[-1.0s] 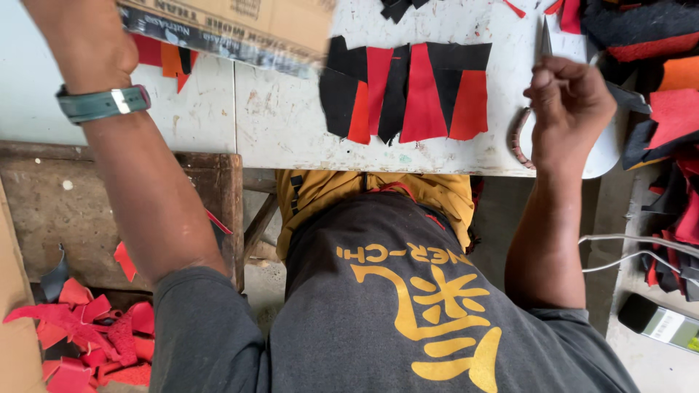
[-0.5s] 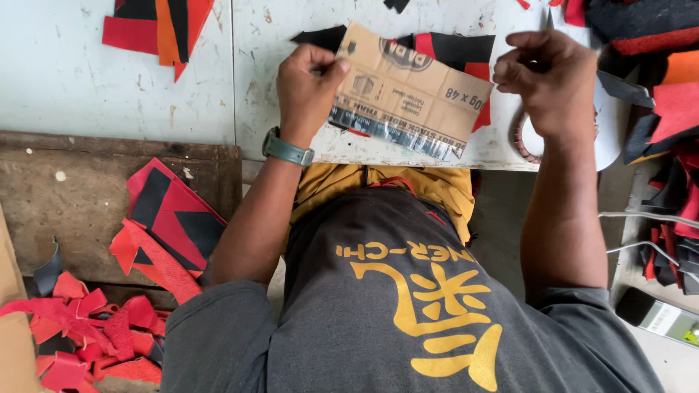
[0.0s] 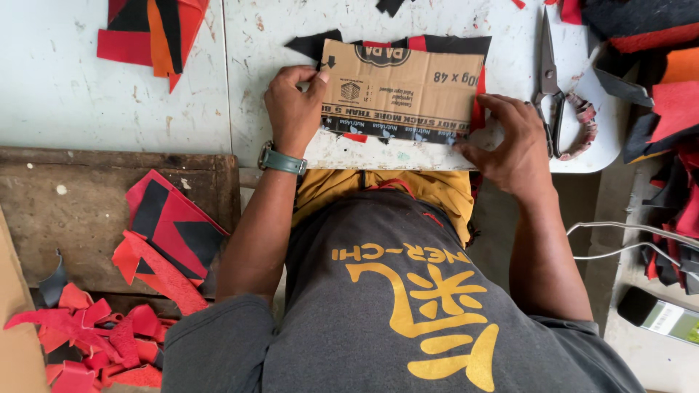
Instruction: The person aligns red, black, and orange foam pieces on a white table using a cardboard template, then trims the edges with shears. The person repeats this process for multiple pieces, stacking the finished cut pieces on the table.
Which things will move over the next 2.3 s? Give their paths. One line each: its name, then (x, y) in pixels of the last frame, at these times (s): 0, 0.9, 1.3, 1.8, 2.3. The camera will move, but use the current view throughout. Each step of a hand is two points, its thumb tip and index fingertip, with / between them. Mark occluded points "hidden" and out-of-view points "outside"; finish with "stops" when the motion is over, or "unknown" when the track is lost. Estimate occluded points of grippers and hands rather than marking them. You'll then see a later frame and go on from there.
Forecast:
left hand: (324, 75)/(317, 77) (330, 86)/(321, 82) (333, 82)/(323, 81) (321, 88)/(339, 65) (348, 79)/(372, 58)
right hand: (457, 148)/(481, 96) (470, 131)/(482, 101) (472, 130)/(483, 101) (468, 127)/(477, 92) (489, 115)/(480, 95)

